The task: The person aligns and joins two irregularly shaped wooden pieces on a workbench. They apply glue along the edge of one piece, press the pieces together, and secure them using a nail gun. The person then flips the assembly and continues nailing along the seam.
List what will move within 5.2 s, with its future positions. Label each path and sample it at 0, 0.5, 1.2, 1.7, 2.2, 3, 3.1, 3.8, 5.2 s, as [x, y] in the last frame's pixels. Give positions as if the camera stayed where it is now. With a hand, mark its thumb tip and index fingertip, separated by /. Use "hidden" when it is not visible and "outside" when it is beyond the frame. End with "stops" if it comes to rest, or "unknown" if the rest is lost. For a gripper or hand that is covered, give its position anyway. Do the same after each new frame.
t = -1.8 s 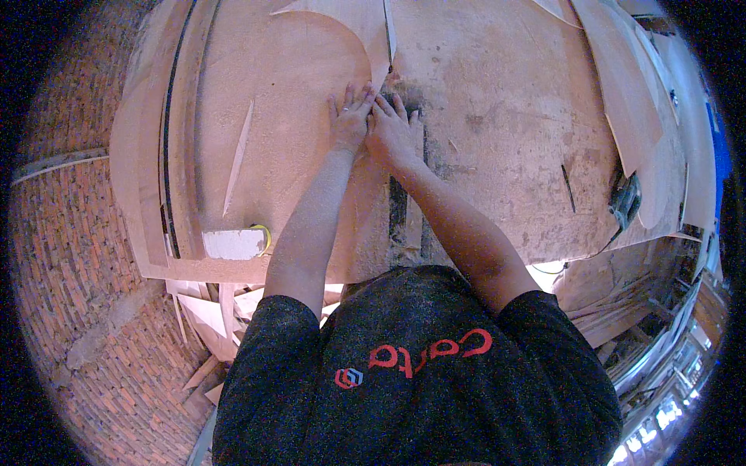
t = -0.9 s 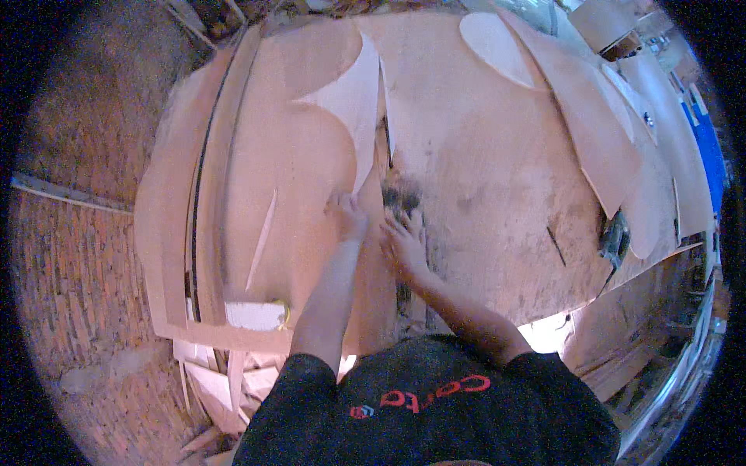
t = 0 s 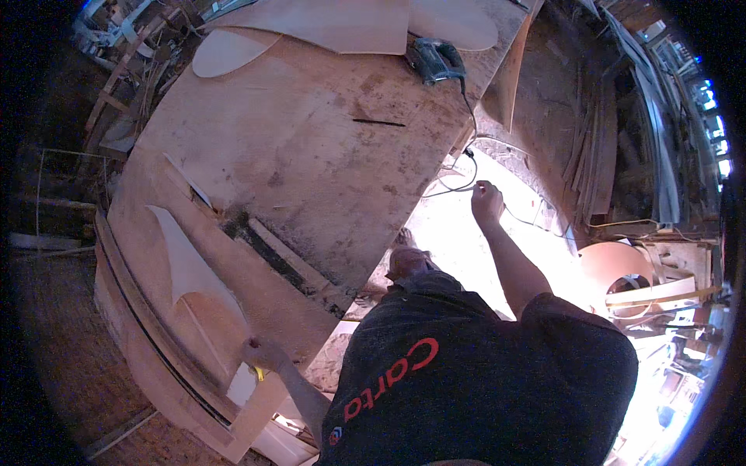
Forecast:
pale three-pointed curved plywood piece: [192, 274] [188, 298] [219, 309] [264, 321] [264, 315] [253, 279] [259, 271] [273, 146] [269, 215]
large reddish tapered plywood sheet: [344, 23] [344, 23] [344, 23] [344, 23] [344, 23] [344, 23] [344, 23] [344, 23] [338, 9]
left hand: [254, 338]/[252, 340] [239, 364]/[238, 367] [293, 363]/[294, 366] [353, 350]/[353, 352] [327, 347]/[328, 339] [363, 264]/[339, 266] [367, 257]/[343, 260] [394, 197]/[370, 196] [391, 215]/[370, 229]
right hand: [474, 189]/[475, 186] [462, 170]/[466, 170] [408, 240]/[406, 236] [325, 334]/[330, 323] [360, 317]/[349, 312] [676, 171]/[680, 159] [676, 163]/[680, 149] [554, 53]/[533, 35] [384, 17]/[381, 18]

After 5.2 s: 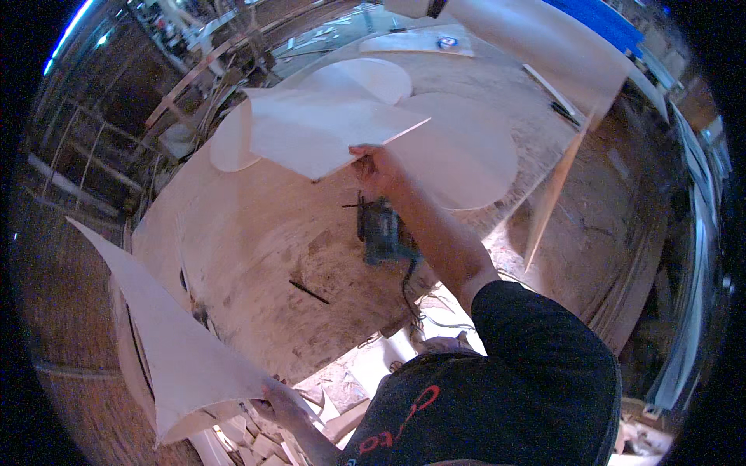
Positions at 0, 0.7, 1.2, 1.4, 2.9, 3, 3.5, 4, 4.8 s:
pale three-pointed curved plywood piece: [181, 355] [187, 327] [273, 292] [339, 269] [546, 83] [576, 94] [633, 121] [611, 85] [525, 35]
large reddish tapered plywood sheet: [321, 130] [497, 223] [553, 193] [549, 184] [523, 131] stops
left hand: [264, 383]/[253, 381] [274, 376]/[260, 370] [375, 344]/[354, 338] [434, 333]/[410, 327] [568, 165]/[554, 156] [593, 168]/[579, 157] [635, 167]/[628, 156] [623, 124]/[615, 118] [550, 65]/[547, 68]
right hand: [354, 156]/[354, 155] [531, 324]/[522, 294] [570, 262]/[569, 246] [561, 245]/[557, 235] [588, 344]/[586, 347] [596, 331]/[594, 334] [615, 279]/[612, 281] [627, 216]/[625, 220] [587, 93]/[584, 93]

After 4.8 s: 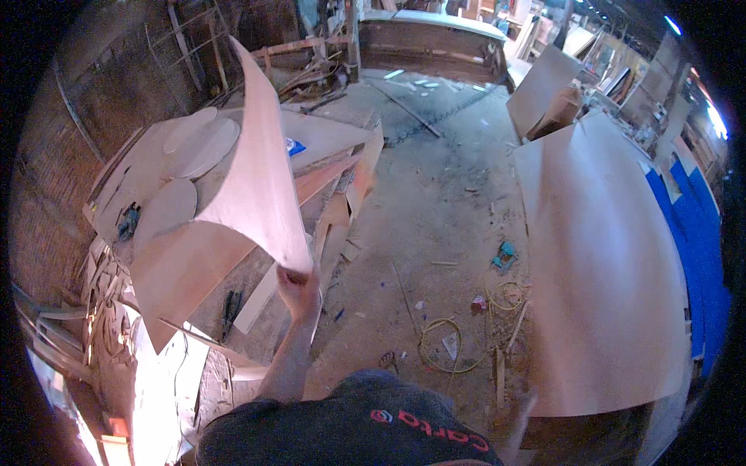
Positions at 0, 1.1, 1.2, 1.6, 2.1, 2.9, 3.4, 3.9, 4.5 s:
pale three-pointed curved plywood piece: [256, 186] [217, 185] [215, 181] [231, 204] [255, 229] [247, 222] [261, 264] [304, 291] [404, 283]
trapezoid plywood board: [317, 137] [317, 137] [317, 137] [317, 137] [317, 137] [294, 139] [288, 137] [274, 143] [213, 155]
blue and white glue pouch: [294, 147] [294, 147] [294, 147] [294, 147] [294, 147] [294, 147] [271, 139] [255, 149] [203, 168]
hammer with wooden handle: hidden [314, 104] [314, 104] [314, 104] [328, 106] [342, 119] [332, 115] [314, 122] [237, 130]
left hand: [314, 267]/[298, 264] [283, 203]/[272, 209] [279, 197]/[268, 202] [306, 197]/[299, 203] [331, 203]/[323, 217] [330, 202]/[324, 213] [338, 227]/[334, 240] [364, 246]/[365, 258] [405, 220]/[416, 222]
right hand: [524, 380]/[527, 375] [432, 141]/[432, 139] [406, 132]/[407, 129] [326, 113]/[320, 105] [344, 121]/[347, 117] [344, 134]/[347, 134] [329, 130]/[333, 130] [310, 132]/[311, 133] [241, 176]/[239, 179]

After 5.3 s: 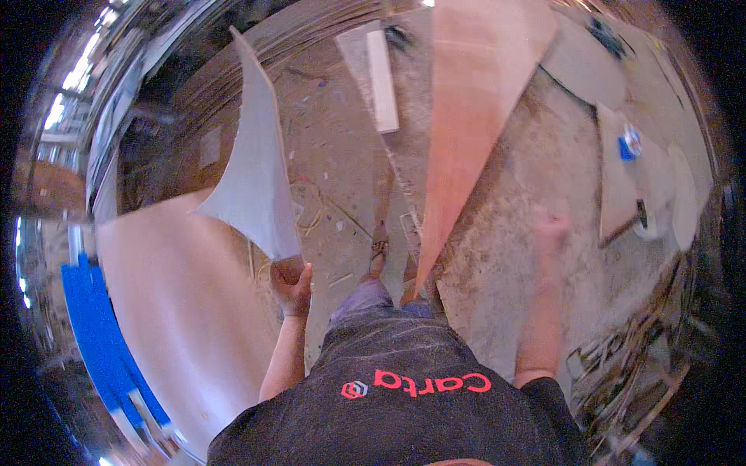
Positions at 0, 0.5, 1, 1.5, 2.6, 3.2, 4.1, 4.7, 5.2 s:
pale three-pointed curved plywood piece: [253, 181] [272, 127] [258, 127] [274, 126] [471, 141] [529, 280] [602, 266] [603, 240] [601, 238]
large reddish tapered plywood sheet: [478, 82] [488, 80] [504, 78] [522, 160] [530, 236] [540, 171] [527, 210] [526, 198] [526, 198]
left hand: [309, 266]/[292, 263] [303, 218]/[288, 215] [282, 216]/[268, 215] [310, 231]/[292, 230] [426, 257]/[419, 238] [440, 253]/[469, 228] [485, 241]/[493, 204] [489, 238]/[498, 202] [487, 235]/[500, 200]
right hand: [539, 214]/[556, 212] [438, 213]/[494, 194] [508, 192]/[508, 202] [514, 347]/[509, 359] [508, 404]/[512, 410] [524, 368]/[567, 341] [566, 315]/[587, 320] [571, 279]/[598, 278] [571, 279]/[594, 274]

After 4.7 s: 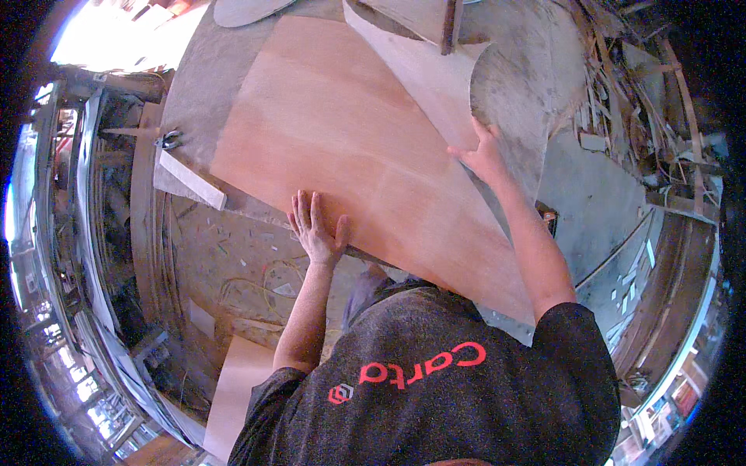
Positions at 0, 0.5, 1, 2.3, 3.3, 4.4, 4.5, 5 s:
pale three-pointed curved plywood piece: [437, 87] [436, 86] [438, 81] [434, 83] [452, 118] [142, 294] [150, 311] [195, 324]
left hand: [343, 216]/[316, 193] [339, 217]/[314, 192] [340, 216]/[314, 193] [338, 218]/[312, 194] [341, 223]/[313, 198] [166, 316]/[164, 308] [164, 329]/[163, 317] [197, 337]/[200, 326]
right hand: [448, 151]/[475, 115] [452, 147]/[470, 115] [477, 177]/[477, 117] [470, 170]/[469, 112] [507, 224]/[507, 174] [418, 19]/[422, 15] outside outside

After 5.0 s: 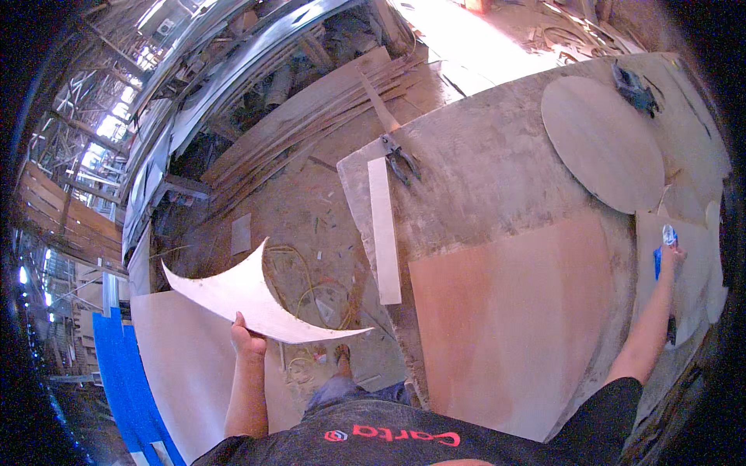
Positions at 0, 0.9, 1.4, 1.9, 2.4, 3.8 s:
pale three-pointed curved plywood piece: [245, 297] [271, 235] [253, 251] [244, 272] [269, 282] [244, 276]
blue and white glue pouch: [666, 248] [305, 338] [262, 343] [320, 350] [312, 355] [203, 309]
left hand: [236, 310]/[247, 302] [277, 289]/[281, 283] [266, 252]/[301, 248] [232, 263]/[246, 256] [273, 277]/[264, 275] [240, 304]/[260, 266]
right hand: [665, 238]/[671, 238] [322, 323]/[328, 313] [276, 333]/[281, 322] [334, 342]/[353, 323] [331, 324]/[350, 318] [190, 299]/[189, 270]

